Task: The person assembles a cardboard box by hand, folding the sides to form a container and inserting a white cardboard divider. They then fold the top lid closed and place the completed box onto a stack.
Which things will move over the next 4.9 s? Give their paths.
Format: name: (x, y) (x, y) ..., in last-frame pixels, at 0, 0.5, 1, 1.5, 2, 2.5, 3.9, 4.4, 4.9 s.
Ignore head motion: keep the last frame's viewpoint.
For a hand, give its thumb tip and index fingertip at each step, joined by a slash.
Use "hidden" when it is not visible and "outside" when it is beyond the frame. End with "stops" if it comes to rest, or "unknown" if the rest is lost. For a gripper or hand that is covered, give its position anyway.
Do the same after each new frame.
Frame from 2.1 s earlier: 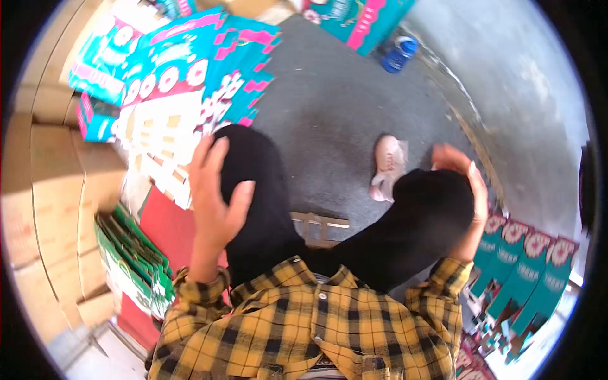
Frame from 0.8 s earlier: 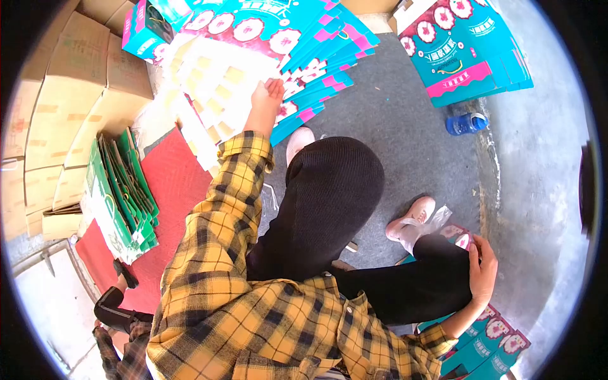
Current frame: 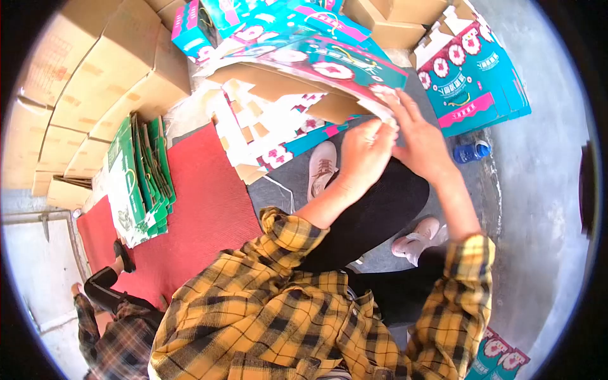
teal and pink cardboard gift box: (309, 76) (394, 75) (471, 148) (470, 183) (461, 192) (454, 200) (453, 202) (450, 196) (436, 197)
left hand: (389, 121)/(390, 129) (304, 55)/(280, 33) (451, 133)/(447, 123) (452, 192)/(447, 190) (428, 191)/(453, 171) (410, 226)/(441, 221) (421, 249)/(435, 236) (408, 230)/(420, 220) (405, 192)/(412, 164)
right hand: (395, 137)/(392, 95) (499, 123)/(497, 115) (541, 186)/(547, 179) (481, 185)/(483, 172) (483, 186)/(478, 187) (485, 185)/(483, 187) (483, 198)/(489, 189) (512, 201)/(506, 193) (480, 206)/(466, 197)

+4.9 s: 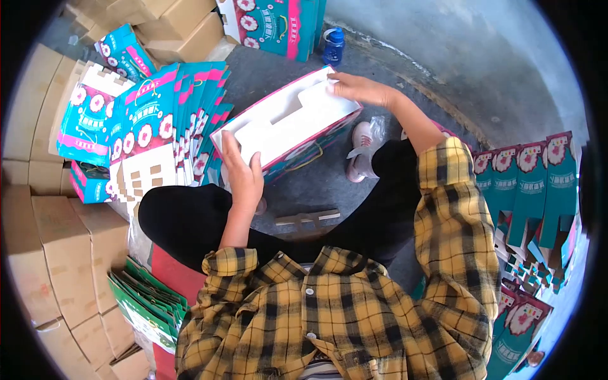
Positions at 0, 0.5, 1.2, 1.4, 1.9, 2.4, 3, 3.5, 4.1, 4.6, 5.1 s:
left hand: (255, 152)/(229, 132) (275, 165)/(262, 137) (277, 170)/(266, 146) (282, 175)/(258, 140) (310, 194)/(303, 160) unknown
right hand: (329, 82)/(329, 89) (328, 131)/(310, 102) (330, 141)/(313, 112) (358, 120)/(356, 76) (463, 222)/(471, 203) unknown

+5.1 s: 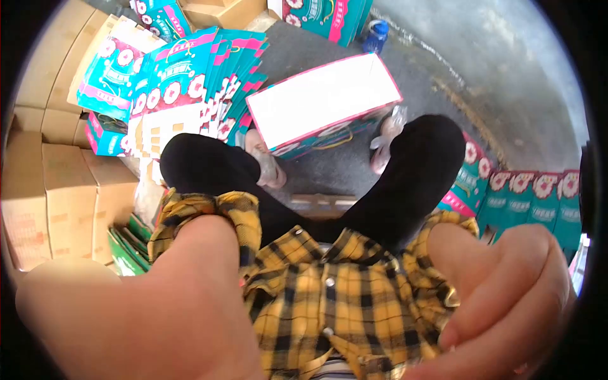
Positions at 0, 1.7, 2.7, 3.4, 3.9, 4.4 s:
teal and pink cardboard gift box: (323, 104) (323, 104) (342, 101) (336, 111) (334, 109) (338, 112)

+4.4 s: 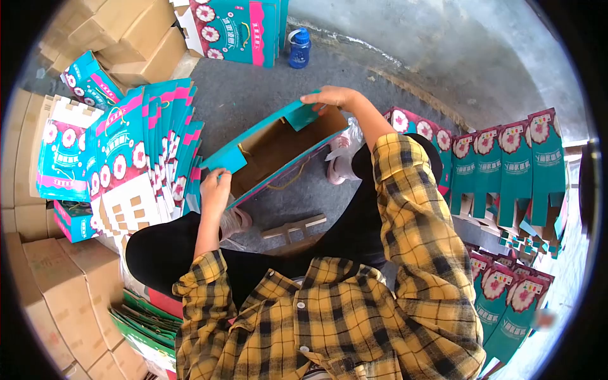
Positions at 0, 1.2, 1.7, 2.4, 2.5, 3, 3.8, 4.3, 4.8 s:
teal and pink cardboard gift box: (274, 150) (268, 154) (270, 151) (269, 134) (271, 113) (348, 78) (433, 149) (438, 150) (439, 146)
left hand: (226, 172)/(223, 171) (246, 175)/(204, 165) (246, 176)/(204, 164) (233, 157)/(222, 156) (228, 140)/(215, 131) (292, 80)/(261, 56) (400, 174)/(389, 159) (415, 164)/(400, 141) (451, 194)/(464, 159)
right hand: (300, 98)/(308, 99) (311, 128)/(293, 101) (315, 104)/(325, 107) (318, 116)/(325, 104) (325, 93)/(334, 72) (417, 69)/(428, 54) (447, 195)/(456, 190) (454, 200)/(462, 194) (439, 177)/(451, 166)

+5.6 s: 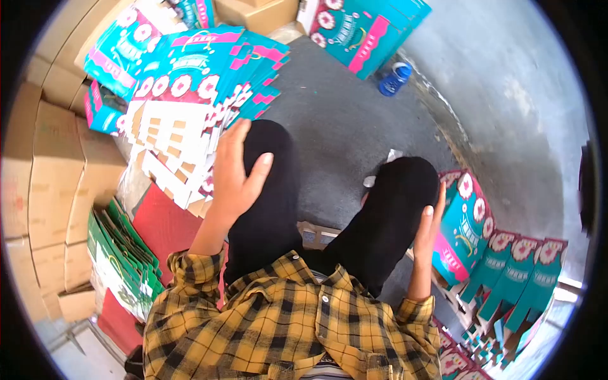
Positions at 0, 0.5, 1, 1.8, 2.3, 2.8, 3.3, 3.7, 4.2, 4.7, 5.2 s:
teal and pink cardboard gift box: (177, 87) (177, 87) (175, 93) (162, 59) (332, 38) (443, 119) (382, 131) (382, 134) (361, 140) (354, 134) (357, 137)
left hand: (262, 155)/(244, 124) (198, 151)/(200, 147) (193, 124)/(194, 129) (204, 42)/(205, 42) (407, 37)/(400, 30) (431, 131)/(416, 99) (354, 157)/(349, 142) (375, 139)/(355, 144) (343, 122)/(343, 108) (324, 149)/(334, 113) (328, 154)/(337, 117)
right hand: (431, 206)/(443, 183) (550, 176)/(561, 161) (407, 160)/(404, 140) (394, 158)/(392, 140) (358, 98)/(361, 75) (453, 118)/(434, 115) (454, 115)/(430, 114) (442, 114)/(428, 98) (401, 135)/(395, 134) (399, 106)/(396, 111) (342, 227)/(350, 218)

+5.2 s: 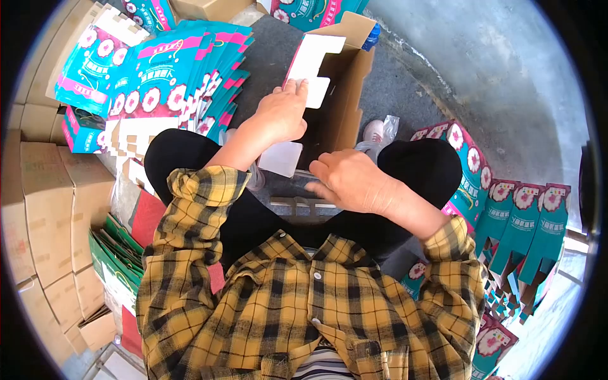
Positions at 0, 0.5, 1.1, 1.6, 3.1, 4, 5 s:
teal and pink cardboard gift box: (321, 95) (324, 99) (333, 95) (315, 112) (307, 106) (325, 70) (326, 121)
left hand: (298, 120)/(300, 81) (312, 120)/(304, 91) (344, 177)/(334, 153) (280, 171)/(287, 156) (213, 110)/(224, 113) (209, 102)/(226, 90) (280, 129)/(270, 128)
right hand: (322, 190)/(329, 179) (328, 163)/(332, 158) (329, 138)/(333, 124) (384, 58)/(368, 80) (377, 60)/(375, 73) (423, 58)/(394, 65) (353, 106)/(357, 110)

